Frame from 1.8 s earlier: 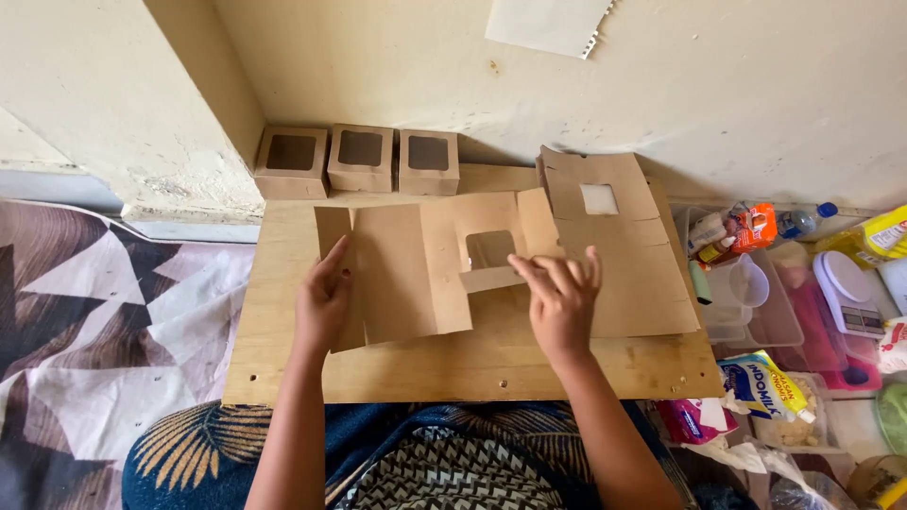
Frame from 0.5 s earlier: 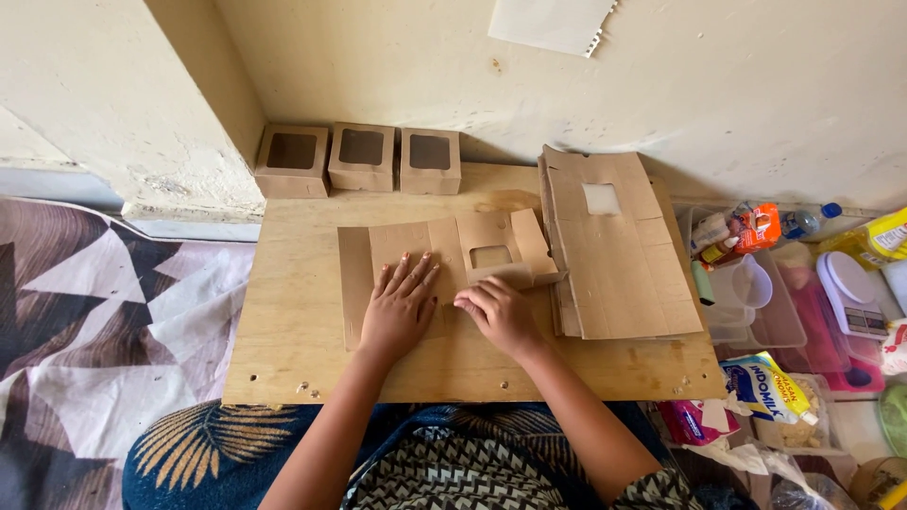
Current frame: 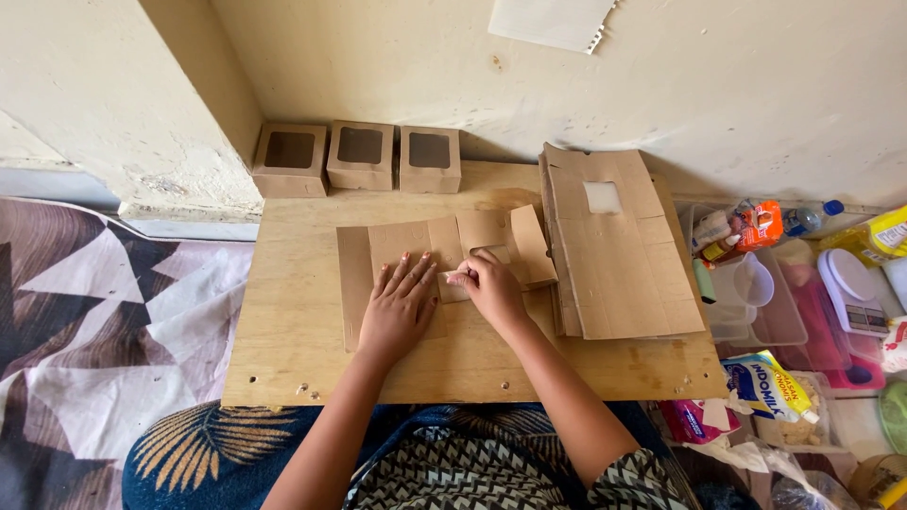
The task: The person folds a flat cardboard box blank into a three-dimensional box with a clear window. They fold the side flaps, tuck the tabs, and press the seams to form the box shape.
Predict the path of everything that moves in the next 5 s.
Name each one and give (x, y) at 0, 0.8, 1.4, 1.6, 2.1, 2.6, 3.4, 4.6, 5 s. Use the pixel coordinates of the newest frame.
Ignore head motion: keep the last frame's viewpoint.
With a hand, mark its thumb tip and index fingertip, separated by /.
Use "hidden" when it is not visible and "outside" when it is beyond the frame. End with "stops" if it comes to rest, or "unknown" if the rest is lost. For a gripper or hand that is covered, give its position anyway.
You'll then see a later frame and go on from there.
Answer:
left hand: (435, 301)/(438, 266) (434, 299)/(446, 289) stops
right hand: (451, 279)/(460, 276) (459, 301)/(468, 272) (445, 311)/(460, 284) (443, 310)/(458, 284) (447, 303)/(459, 282) (467, 303)/(469, 281) (446, 305)/(464, 277) (470, 303)/(476, 281) (469, 303)/(471, 287)

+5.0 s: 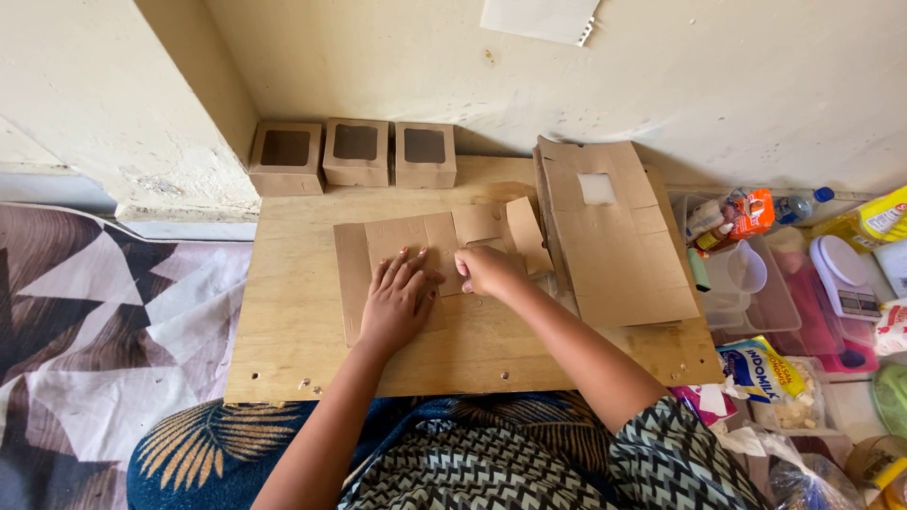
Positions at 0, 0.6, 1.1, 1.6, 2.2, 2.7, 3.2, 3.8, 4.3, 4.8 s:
brown cardboard box blank with clear window: (442, 262) (440, 252) (435, 249) (494, 262) (495, 264) (491, 259) (486, 260) stops
left hand: (433, 295)/(438, 280) (384, 276)/(390, 246) (355, 281)/(358, 250) (413, 278)/(404, 249) (433, 301)/(438, 292) (435, 302)/(433, 296) (434, 301)/(435, 277) (436, 297)/(436, 295) (440, 307)/(434, 294) (440, 310)/(433, 289)
right hand: (467, 295)/(468, 278) (470, 268)/(469, 261) (487, 265)/(471, 259) (482, 312)/(471, 299) (465, 318)/(459, 304) (460, 293)/(460, 287) (467, 290)/(463, 273) (470, 291)/(465, 281) (464, 295)/(454, 286) (475, 311)/(456, 282)

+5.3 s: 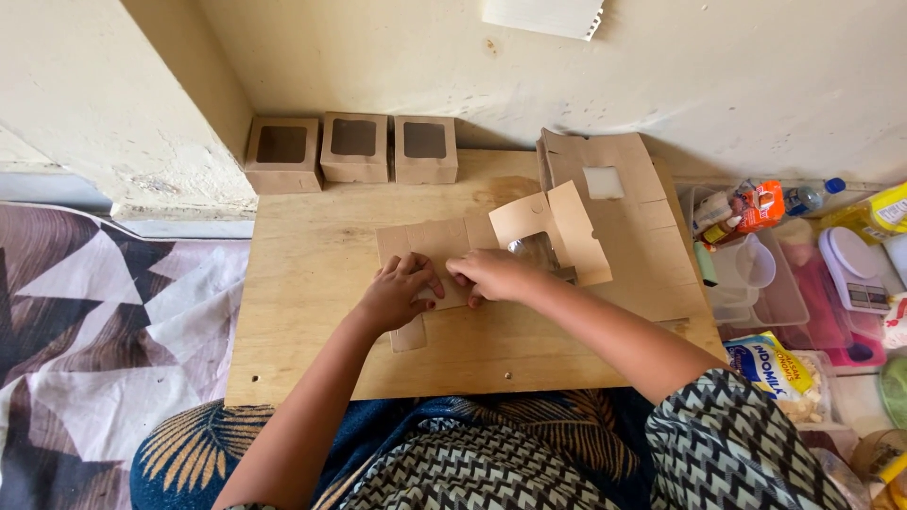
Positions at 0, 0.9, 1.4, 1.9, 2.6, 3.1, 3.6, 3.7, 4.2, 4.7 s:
left hand: (435, 308)/(433, 286) (433, 305)/(430, 288) (434, 305)/(425, 282) (423, 290)/(421, 287) (424, 295)/(416, 289) (419, 290)/(416, 288) (425, 283)/(435, 273) stops
right hand: (474, 310)/(464, 282) (458, 313)/(458, 288) (451, 313)/(442, 289) (433, 323)/(435, 293) (422, 327)/(429, 275) (429, 303)/(425, 276) (434, 334)/(431, 306) (437, 328)/(435, 312) (478, 319)/(471, 306) (447, 323)/(437, 294)

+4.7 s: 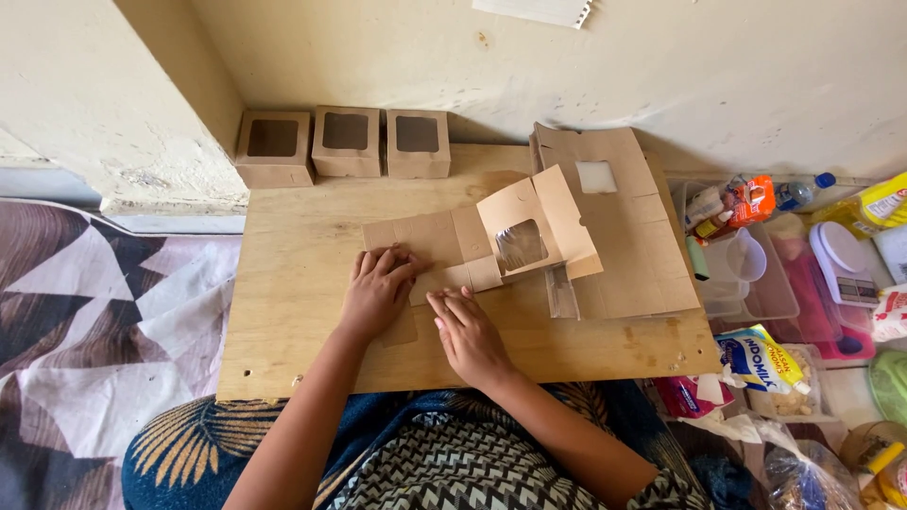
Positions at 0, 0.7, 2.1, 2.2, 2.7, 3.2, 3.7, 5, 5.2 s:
brown cardboard box blank with clear window: (475, 255) (484, 262) (493, 265) (492, 267) (492, 267) (490, 265) (490, 267) (495, 275) (495, 273)
left hand: (412, 280)/(424, 268) (367, 284)/(367, 257) (395, 293)/(387, 278) (396, 293)/(387, 277) (396, 292)/(393, 282) stops
right hand: (437, 321)/(427, 292) (432, 314)/(418, 300) (413, 293)/(421, 274) (415, 296)/(421, 275) (418, 301)/(420, 282) (432, 303)/(413, 312) (435, 299)/(431, 314) (444, 308)/(424, 318) (435, 302)/(420, 319)

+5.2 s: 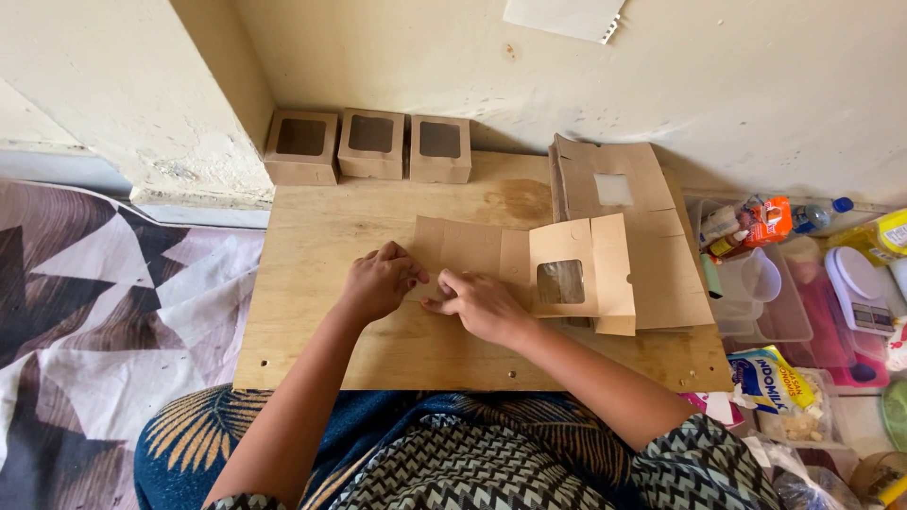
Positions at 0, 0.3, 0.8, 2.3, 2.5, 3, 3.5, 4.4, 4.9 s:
brown cardboard box blank with clear window: (514, 276) (512, 278) (515, 284) (447, 279) (451, 262) (434, 270) (424, 279) (397, 286) (399, 282)
left hand: (415, 283)/(417, 278) (415, 285)/(415, 277) (415, 286)/(414, 277) (398, 257)/(392, 262) (390, 235)/(379, 197) (416, 333)/(461, 289) (397, 317)/(426, 311) (471, 312)/(486, 279) (471, 310)/(485, 278)
right hand: (455, 301)/(439, 317) (451, 303)/(444, 320) (450, 294)/(432, 313) (488, 291)/(489, 280) (497, 285)/(507, 284) (459, 312)/(459, 307) (526, 305)/(503, 290) (504, 324)/(497, 313) (491, 287)/(501, 277)

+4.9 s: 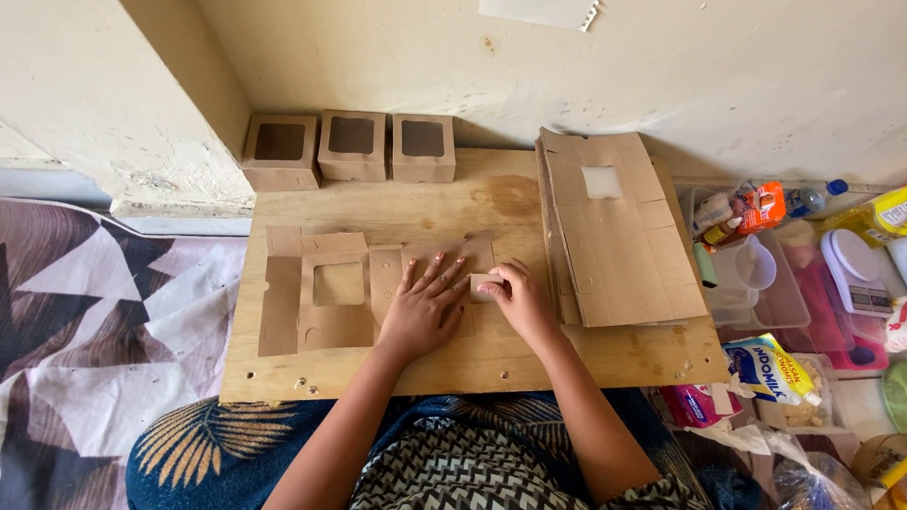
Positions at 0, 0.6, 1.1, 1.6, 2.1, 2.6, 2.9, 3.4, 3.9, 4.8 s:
left hand: (459, 310)/(472, 277) (461, 309)/(474, 282) (460, 310)/(476, 282) (460, 311)/(476, 285) (458, 309)/(474, 283) (452, 306)/(469, 274) (411, 354)/(417, 300) (424, 346)/(414, 288) (423, 340)/(425, 298) (419, 327)/(423, 308)
right hand: (479, 286)/(488, 276) (480, 286)/(497, 265) (473, 306)/(493, 275) (489, 310)/(501, 279) (492, 306)/(487, 299) (487, 316)/(487, 307) (473, 317)/(472, 299) (482, 323)/(484, 309) (478, 320)/(471, 281) (462, 322)/(459, 298)

